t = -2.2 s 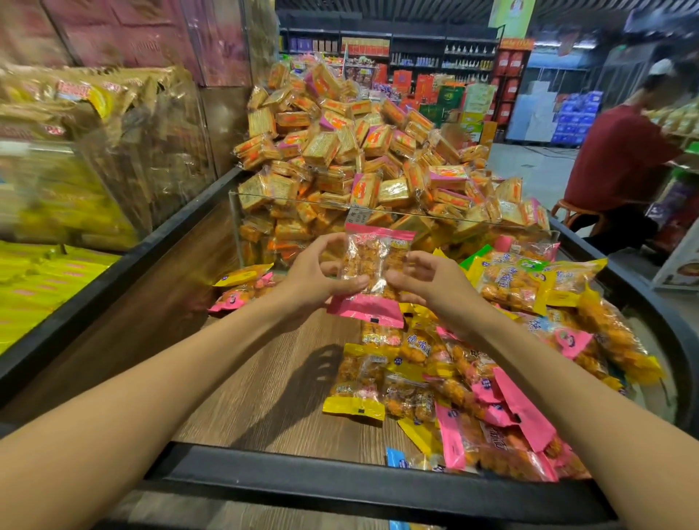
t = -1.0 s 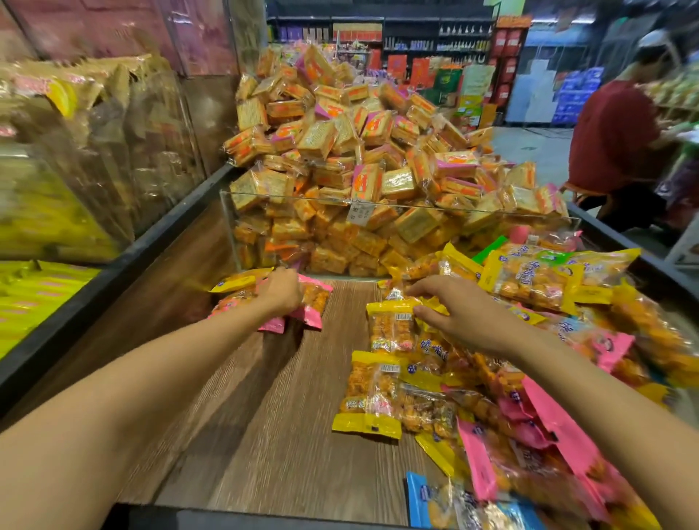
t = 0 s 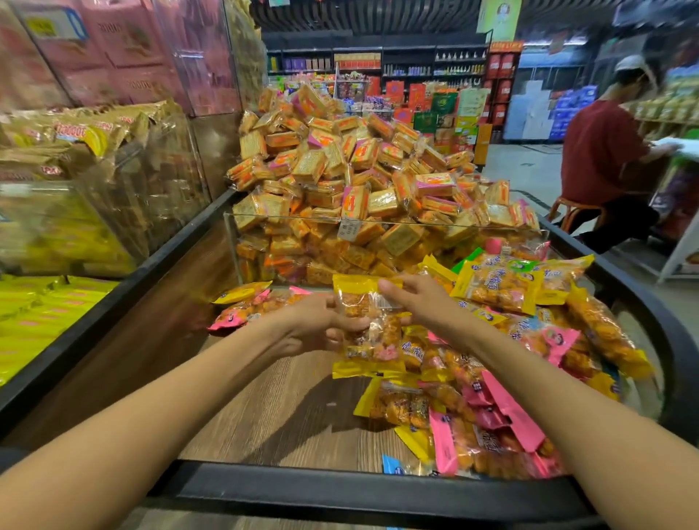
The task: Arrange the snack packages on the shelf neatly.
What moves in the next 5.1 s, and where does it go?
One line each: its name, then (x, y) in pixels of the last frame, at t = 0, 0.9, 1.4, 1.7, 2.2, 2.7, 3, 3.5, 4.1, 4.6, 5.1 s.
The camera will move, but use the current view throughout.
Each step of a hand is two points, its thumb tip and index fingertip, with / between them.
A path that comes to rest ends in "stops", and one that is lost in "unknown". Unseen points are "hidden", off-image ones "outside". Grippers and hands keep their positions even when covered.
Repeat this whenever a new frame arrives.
yellow-edged snack packet: (368, 327) (354, 317) (341, 295) (349, 282) (356, 274) (350, 306) (357, 314) (349, 316) (343, 278) (345, 279) (289, 276)
left hand: (372, 328)/(365, 317) (342, 268)/(342, 281) (326, 248)/(324, 265) (351, 322)/(345, 284) (357, 277)/(343, 260) (358, 274)/(370, 283) (349, 267)/(365, 288) (345, 267)/(352, 286) (352, 265)/(353, 271) (352, 295)/(353, 279) (287, 279)/(277, 270)
right hand: (375, 281)/(377, 288) (379, 265)/(389, 288) (363, 335)/(358, 305) (371, 317)/(381, 298) (367, 305)/(369, 265) (381, 265)/(377, 263) (383, 270)/(390, 286) (387, 263)/(384, 281) (369, 317)/(358, 283) (369, 324)/(359, 288) (382, 306)/(380, 281)

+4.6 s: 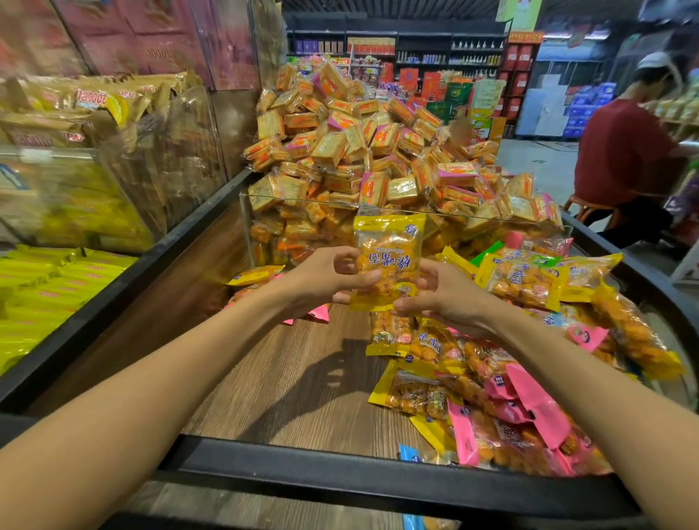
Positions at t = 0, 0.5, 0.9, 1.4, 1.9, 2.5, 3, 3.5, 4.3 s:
yellow-edged snack packet: (388, 261) (311, 259) (302, 278) (311, 286) stops
yellow-edged snack packet: (391, 331) (391, 331) (391, 331) (396, 326) (378, 294) (398, 313) (375, 285) (388, 265) (395, 290)
left hand: (378, 281)/(377, 265) (304, 263)/(293, 254) (283, 274)/(281, 273) (405, 323)/(391, 319) (393, 295)/(377, 289) (380, 263)/(379, 285) (351, 244)/(361, 263) (376, 308)/(365, 253) (400, 271)/(393, 286)
right hand: (393, 311)/(383, 274) (404, 294)/(403, 269) (412, 286)/(413, 267) (414, 284)/(414, 266) (415, 279)/(420, 262) (412, 260)/(407, 268) (388, 331)/(369, 291) (395, 313)/(383, 272) (415, 244)/(401, 259)

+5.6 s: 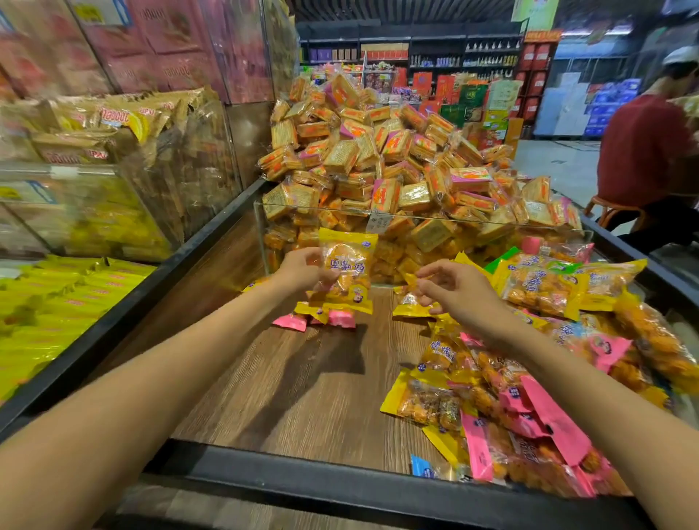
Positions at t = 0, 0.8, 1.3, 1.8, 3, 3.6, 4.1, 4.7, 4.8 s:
yellow-edged snack packet: (344, 271) (307, 282) (302, 280) stops
yellow-edged snack packet: hidden hidden (486, 323) (494, 323) (415, 321) (401, 324) (386, 289) (400, 271) (403, 266)
left hand: (340, 274)/(330, 251) (296, 268)/(289, 272) (438, 299)/(425, 310) (495, 323)/(464, 322) (414, 331)/(398, 296) (393, 268)/(390, 292) (371, 244)/(377, 262) (383, 319)/(381, 294) (385, 309)/(378, 277)
right hand: (418, 279)/(415, 275) (430, 281)/(430, 273) (518, 267)/(515, 269) (588, 296)/(583, 288) (419, 263)/(422, 282) (417, 274)/(411, 281) (401, 333)/(386, 290) (404, 319)/(397, 279) (404, 312)/(401, 269)

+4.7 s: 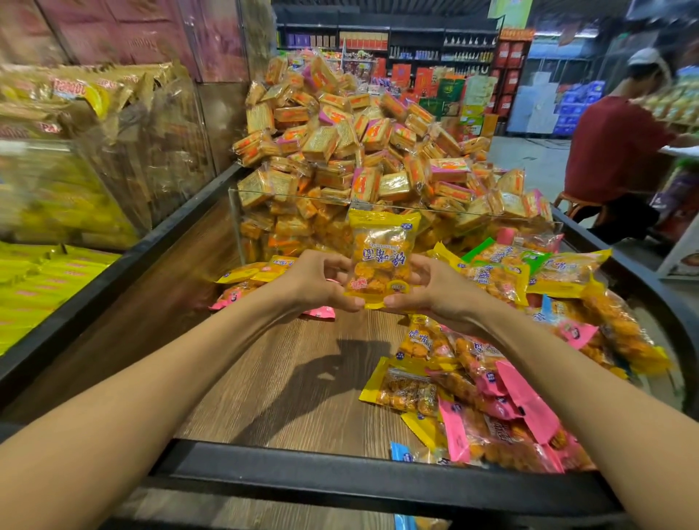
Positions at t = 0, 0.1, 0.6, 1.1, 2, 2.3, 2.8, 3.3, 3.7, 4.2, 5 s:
yellow-edged snack packet: (381, 258) (384, 253) (361, 269) (380, 274) (258, 253) (256, 267) (253, 268) stops
pink-edged snack packet: (560, 326) (560, 326) (560, 326) (560, 326) (560, 326) (560, 326) (560, 326) (560, 326) (550, 337) (541, 326) (403, 307)
left hand: (364, 307)/(361, 282) (366, 297)/(358, 265) (370, 249)/(379, 248) (373, 274)/(375, 262) (264, 253)/(244, 238) (246, 266)/(241, 262) (315, 243)/(309, 245) (532, 315)/(508, 329) (522, 335)/(485, 310) (514, 310)/(501, 288) (370, 270)/(371, 264)
right hand: (384, 307)/(378, 266) (384, 300)/(382, 256) (390, 250)/(384, 237) (396, 254)/(393, 253) (399, 280)/(398, 265) (402, 285)/(399, 270) (460, 266)/(457, 257) (626, 350)/(621, 353) (634, 346)/(620, 335) (555, 286)/(553, 269) (415, 254)/(411, 265)

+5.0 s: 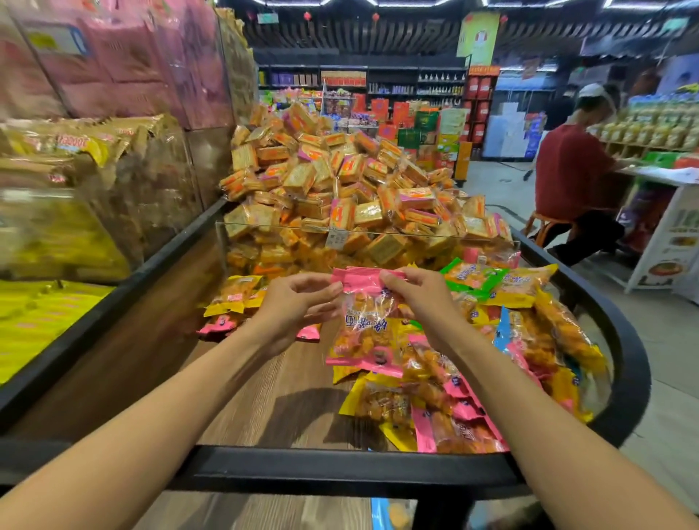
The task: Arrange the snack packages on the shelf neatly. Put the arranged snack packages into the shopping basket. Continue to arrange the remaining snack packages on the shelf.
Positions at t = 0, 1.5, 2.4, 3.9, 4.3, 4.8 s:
pink-edged snack packet: (367, 320) outside outside hidden hidden hidden
yellow-edged snack packet: hidden hidden hidden (331, 366) (329, 372) (342, 292)
left hand: (340, 290)/(342, 285) outside outside (334, 368)/(332, 347) (342, 381)/(329, 350) (359, 288)/(345, 273)
right hand: (379, 274)/(376, 284) outside outside (402, 292)/(409, 299) (395, 309)/(404, 311) (373, 293)/(373, 272)

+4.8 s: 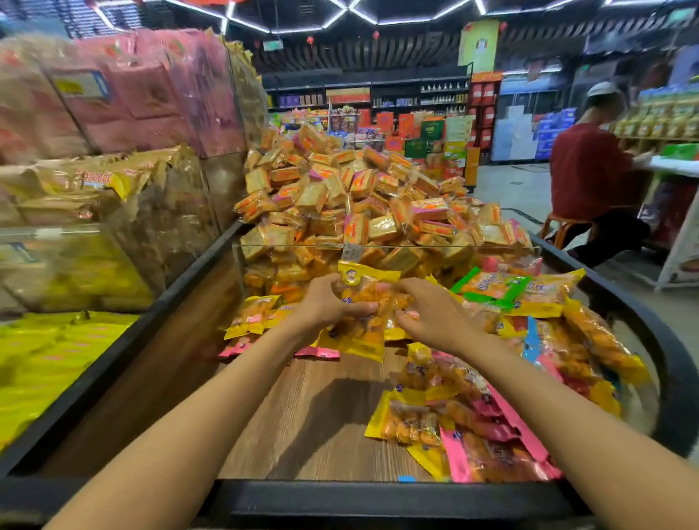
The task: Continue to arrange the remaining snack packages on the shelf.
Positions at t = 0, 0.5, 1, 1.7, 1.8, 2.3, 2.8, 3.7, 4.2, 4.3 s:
yellow-edged snack packet: (363, 310) (385, 327) (389, 333) (370, 307) (377, 297) (374, 299) (391, 305) (295, 366) (294, 388) (294, 388)
left hand: (380, 306)/(364, 290) (396, 317)/(388, 303) (372, 285)/(380, 295) (357, 271)/(358, 277) (375, 314)/(366, 289) (380, 283)/(383, 295) (375, 296)/(374, 288) (287, 364)/(282, 341) (325, 338)/(321, 336) (374, 363)/(369, 358)
right hand: (395, 310)/(392, 288) (391, 288)/(395, 306) (400, 286)/(397, 301) (386, 339)/(374, 310) (389, 331)/(383, 304) (369, 336)/(370, 284) (406, 279)/(395, 291) (406, 319)/(395, 300) (466, 301)/(463, 297) (463, 311)/(459, 303)

